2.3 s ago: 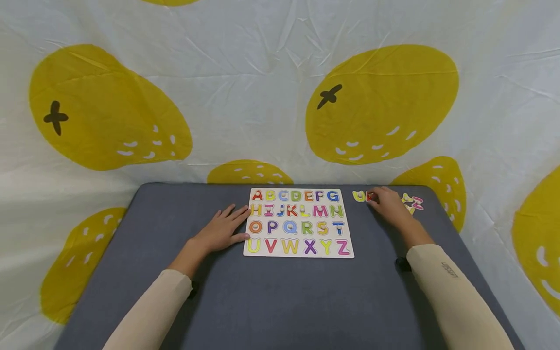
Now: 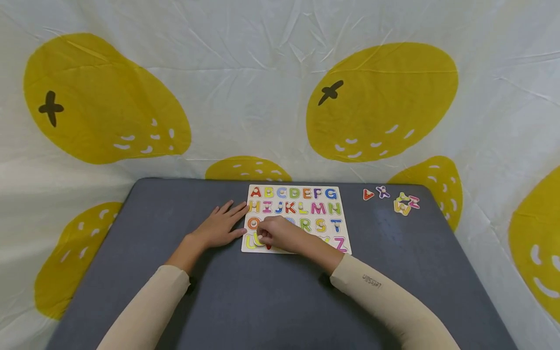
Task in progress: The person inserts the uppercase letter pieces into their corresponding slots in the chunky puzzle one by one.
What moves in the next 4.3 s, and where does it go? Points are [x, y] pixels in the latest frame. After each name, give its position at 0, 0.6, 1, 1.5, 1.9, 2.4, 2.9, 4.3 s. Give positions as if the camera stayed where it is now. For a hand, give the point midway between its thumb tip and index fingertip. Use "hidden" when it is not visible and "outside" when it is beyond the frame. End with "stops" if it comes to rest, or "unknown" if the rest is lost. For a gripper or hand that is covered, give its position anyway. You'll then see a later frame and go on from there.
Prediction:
red letter V piece: [367, 194] [367, 194] [367, 194] [367, 194] [367, 194] [367, 194] [367, 195] [305, 231]
right hand: [265, 239] [257, 242] [262, 241] [315, 223] [357, 207] [376, 195] [375, 195] [310, 230]

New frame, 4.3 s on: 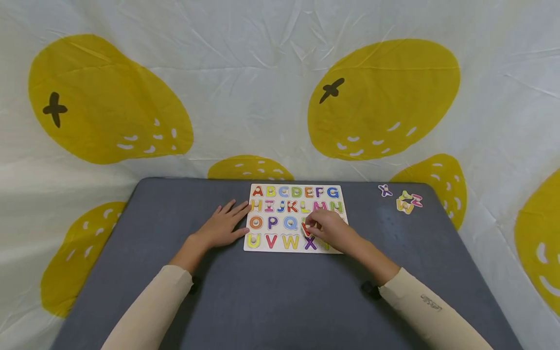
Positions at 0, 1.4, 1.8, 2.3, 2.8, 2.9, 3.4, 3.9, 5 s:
red letter V piece: [307, 230] [271, 241] stops
orange-yellow letter W piece: [404, 206] [404, 206] [404, 206] [404, 206] [404, 206] [404, 206] [404, 206] [403, 204] [361, 208]
right hand: [312, 229] [281, 236] [325, 218] [379, 200] [393, 192] [394, 192] [407, 197] [409, 205] [371, 211]

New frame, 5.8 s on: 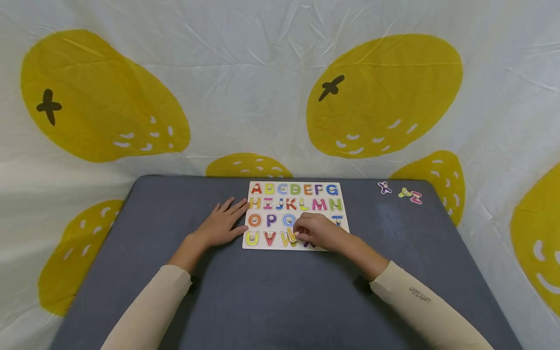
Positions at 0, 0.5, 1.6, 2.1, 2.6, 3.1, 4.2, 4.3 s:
purple letter X piece: [384, 188] [384, 188] [384, 188] [384, 188] [384, 189] [383, 191] [326, 230] [316, 237]
right hand: [300, 237] [293, 241] [358, 212] [391, 189] [394, 189] [391, 191] [332, 230] [324, 236]

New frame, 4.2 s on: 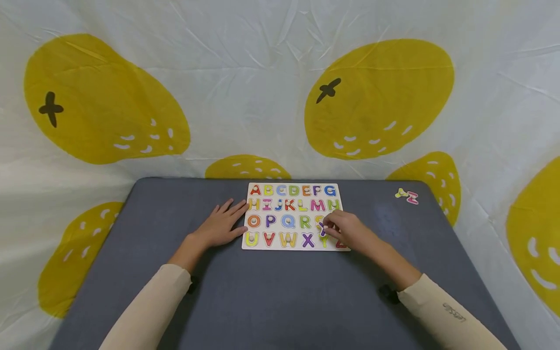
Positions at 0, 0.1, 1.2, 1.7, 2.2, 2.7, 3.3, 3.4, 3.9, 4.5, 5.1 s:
purple letter X piece: [324, 229] [314, 236] [308, 241] stops
yellow-green letter Y piece: [401, 193] [401, 193] [401, 193] [399, 194] [398, 194] [395, 193] [367, 206] [361, 211] [329, 237] [324, 239] [323, 241]
right hand: [330, 229] [322, 236] [323, 234] [387, 199] [407, 191] [403, 194] [376, 208] [369, 213] [335, 238] [329, 241] [374, 225]

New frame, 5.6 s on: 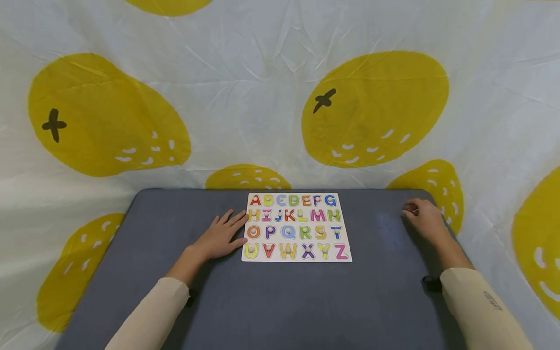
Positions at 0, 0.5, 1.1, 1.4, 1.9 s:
pink letter Z piece: [413, 206] [413, 206] [406, 210] [394, 216] hidden

